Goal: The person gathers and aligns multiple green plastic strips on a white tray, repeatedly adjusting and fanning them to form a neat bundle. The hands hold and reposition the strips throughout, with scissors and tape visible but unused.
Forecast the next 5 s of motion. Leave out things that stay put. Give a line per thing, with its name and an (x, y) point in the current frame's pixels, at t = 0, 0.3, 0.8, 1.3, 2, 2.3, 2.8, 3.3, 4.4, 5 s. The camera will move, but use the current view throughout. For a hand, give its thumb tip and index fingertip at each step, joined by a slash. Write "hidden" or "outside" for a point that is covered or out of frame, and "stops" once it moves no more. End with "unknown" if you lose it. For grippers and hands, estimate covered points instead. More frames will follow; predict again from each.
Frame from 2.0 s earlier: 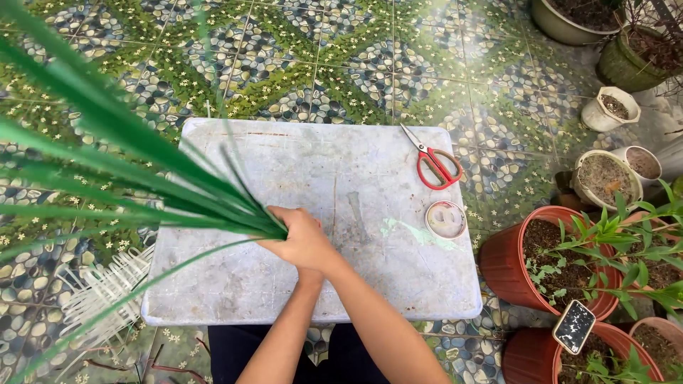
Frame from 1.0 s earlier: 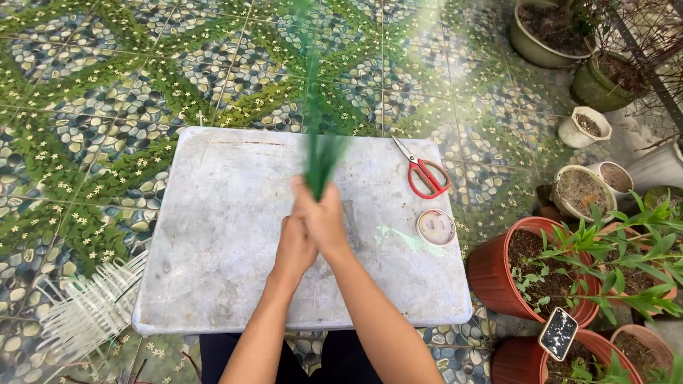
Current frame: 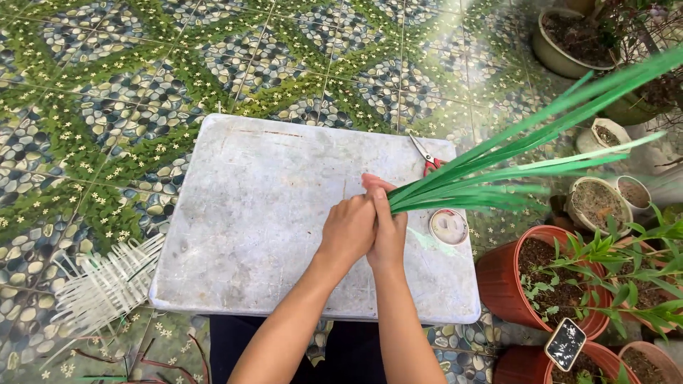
bundle of green plastic strips: (475, 171) (243, 136) (429, 142) (456, 172) (403, 143) (209, 189) (300, 147) (302, 156) (332, 138) (278, 135)
left hand: (374, 211)/(376, 207) (372, 217)/(376, 217) (363, 212)/(364, 212) (346, 220)/(344, 219) (347, 218)/(342, 219) (348, 216)/(344, 215) (336, 212)/(332, 212) (342, 215)/(337, 214) (343, 222)/(338, 212) (300, 196)/(302, 219)
right hand: (368, 179)/(372, 173) (309, 206)/(318, 203) (340, 185)/(334, 192) (364, 184)/(353, 192) (332, 201)/(325, 204) (297, 229)/(304, 216) (313, 208)/(319, 209) (308, 207)/(311, 214) (305, 211)/(315, 202) (373, 237)/(360, 239)

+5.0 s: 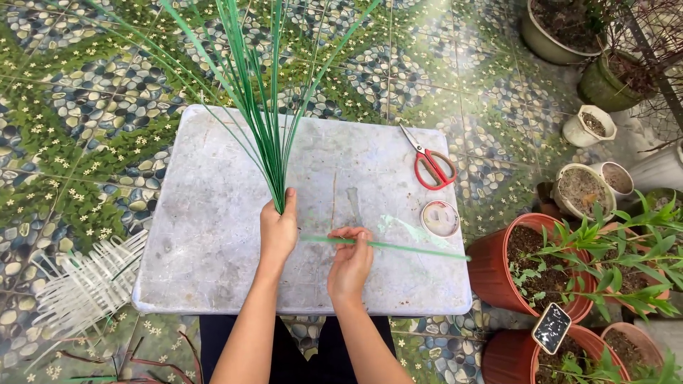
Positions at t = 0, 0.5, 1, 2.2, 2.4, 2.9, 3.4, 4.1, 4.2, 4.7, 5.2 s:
bundle of green plastic strips: (264, 128) (361, 135) (377, 102) (312, 120) (288, 136) (308, 149) (298, 154) (307, 161) stops
left hand: (290, 192)/(292, 215) (314, 195)/(328, 222) (338, 155)/(339, 175) (299, 145)/(298, 132) (308, 144)/(308, 136) (316, 153)/(317, 140) (317, 154)/(315, 147) (313, 162)/(319, 150) (310, 164)/(316, 150) (314, 162)/(317, 150) (310, 168)/(315, 154)
right hand: (366, 233)/(353, 235) (322, 197)/(322, 186) (337, 137)/(330, 142) (310, 163)/(304, 175) (294, 189)/(293, 187) (312, 152)/(302, 160) (297, 193)/(295, 158) (321, 157)/(315, 153) (318, 167)/(314, 156) (312, 166)/(309, 159) (310, 161)/(305, 157)

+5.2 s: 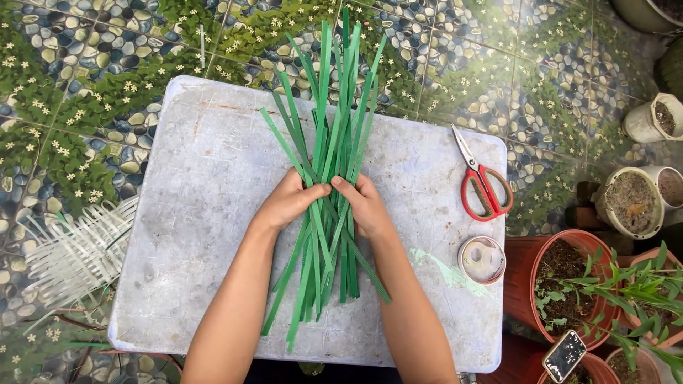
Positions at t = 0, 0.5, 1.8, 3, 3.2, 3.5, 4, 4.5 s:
bundle of green plastic strips: (326, 176) (325, 179) (329, 176) (322, 175) (322, 173) (319, 172) (306, 173) (317, 178)
left hand: (331, 187)/(338, 166) (332, 175)/(337, 159) (332, 168)/(331, 191) (342, 175)/(339, 170) (338, 179)/(339, 168) (337, 179)/(339, 167) (322, 170)/(323, 157) (347, 182)/(338, 158)
right hand: (331, 177)/(325, 168) (345, 167)/(338, 152) (341, 170)/(342, 167) (337, 166)/(338, 150) (352, 160)/(336, 165) (337, 166)/(339, 142) (357, 161)/(336, 145) (354, 164)/(338, 151)

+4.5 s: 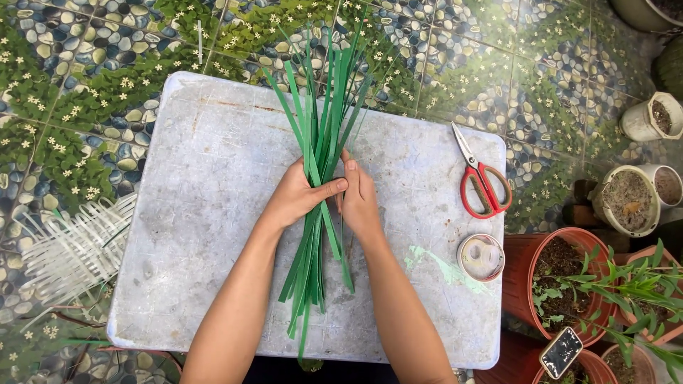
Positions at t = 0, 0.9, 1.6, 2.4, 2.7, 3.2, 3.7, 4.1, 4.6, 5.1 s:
bundle of green plastic strips: (318, 176) (322, 174) (317, 171) (312, 171) (306, 167) (296, 165) (302, 159) (312, 145) (624, 264) outside
left hand: (348, 180)/(339, 156) (343, 178)/(340, 173) (334, 176)/(335, 164) (324, 161)/(321, 142) (328, 160)/(328, 162) (311, 152)/(313, 160) (322, 156)/(322, 156) (310, 154)/(334, 145) (303, 211)/(365, 196) (267, 370)/(348, 323)
right hand: (354, 162)/(339, 149) (346, 163)/(345, 146) (331, 174)/(340, 148) (341, 168)/(332, 153) (349, 163)/(346, 147) (300, 209)/(299, 207) (290, 207)/(301, 215) (307, 189)/(313, 203) (624, 258)/(594, 256) outside

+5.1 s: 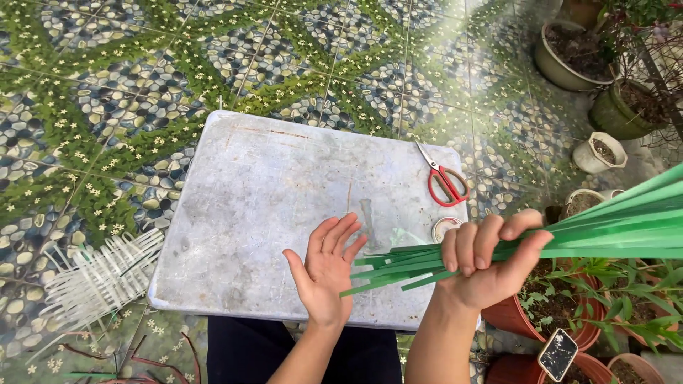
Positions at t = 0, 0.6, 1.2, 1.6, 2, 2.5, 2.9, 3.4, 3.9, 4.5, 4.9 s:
bundle of green plastic strips: (566, 237) (542, 259) (517, 262) (510, 205) (452, 180) (413, 183) (387, 178) (376, 192) (374, 200) (378, 201) (379, 207)
left hand: (285, 254)/(338, 222) (333, 267)/(371, 264) (325, 266)/(355, 269) (381, 300)/(386, 284) (377, 333)/(367, 311) (369, 297)/(367, 309) (365, 296)/(361, 308) (360, 290)/(359, 304) (358, 294)/(360, 307) (354, 292)/(359, 317) (357, 285)/(364, 317)
right hand: (544, 237)/(505, 239) (491, 260)/(465, 270) (445, 267)/(426, 280) (428, 240)/(412, 266) (390, 251)/(376, 271) (371, 234)/(366, 247) (395, 217)/(351, 229) (377, 211)/(349, 221) (362, 221)/(348, 226) (386, 225)/(350, 233) (373, 226)/(355, 223)

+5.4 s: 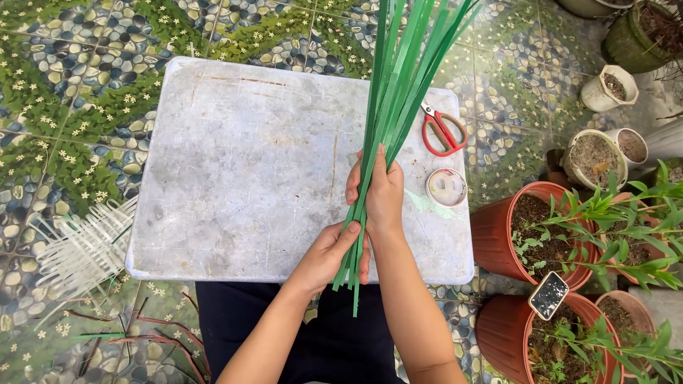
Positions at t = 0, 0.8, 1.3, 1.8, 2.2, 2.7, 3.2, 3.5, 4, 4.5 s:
bundle of green plastic strips: (384, 133) (390, 123) (448, 128) (522, 157) (523, 154) (511, 147) (497, 139) (436, 115) (357, 110) (338, 101)
left hand: (357, 220)/(367, 249) (359, 222)/(367, 243) (368, 246)/(370, 252) (317, 227)/(348, 228) (319, 226)/(343, 229) (329, 218)/(349, 218) (327, 209)/(350, 200) (333, 212)/(348, 205) (341, 185)/(351, 173) (349, 142)/(360, 155)
right hand: (379, 147)/(357, 158) (405, 146)/(358, 152) (367, 187)/(367, 207) (416, 186)/(416, 224) (401, 193)/(401, 226) (391, 189)/(391, 220) (385, 189)/(381, 199) (363, 179)/(364, 208) (334, 199)/(345, 221) (326, 181)/(329, 193)

